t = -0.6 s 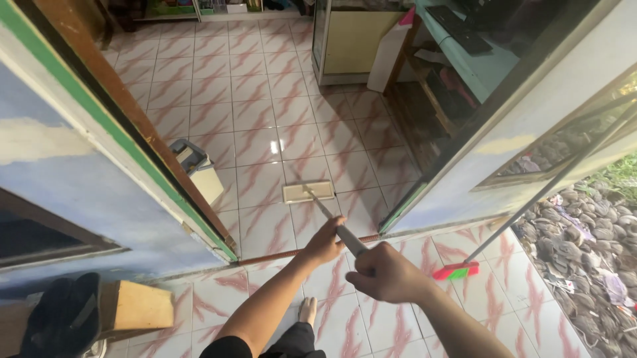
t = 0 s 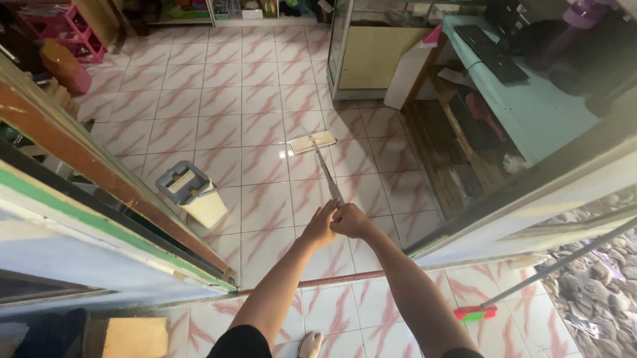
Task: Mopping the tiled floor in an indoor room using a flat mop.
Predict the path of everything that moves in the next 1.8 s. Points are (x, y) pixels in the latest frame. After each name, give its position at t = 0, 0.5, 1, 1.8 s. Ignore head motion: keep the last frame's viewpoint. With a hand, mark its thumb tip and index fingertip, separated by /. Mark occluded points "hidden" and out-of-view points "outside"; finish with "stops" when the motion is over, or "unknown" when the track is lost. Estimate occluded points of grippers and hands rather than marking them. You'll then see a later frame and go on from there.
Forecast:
flat mop with grey handle: (324, 169) (349, 200) (451, 351) (435, 282)
left hand: (338, 226)/(336, 198) (363, 245)/(367, 220) outside (449, 310)/(441, 282)
right hand: (333, 225)/(344, 229) (369, 274)/(383, 279) outside outside

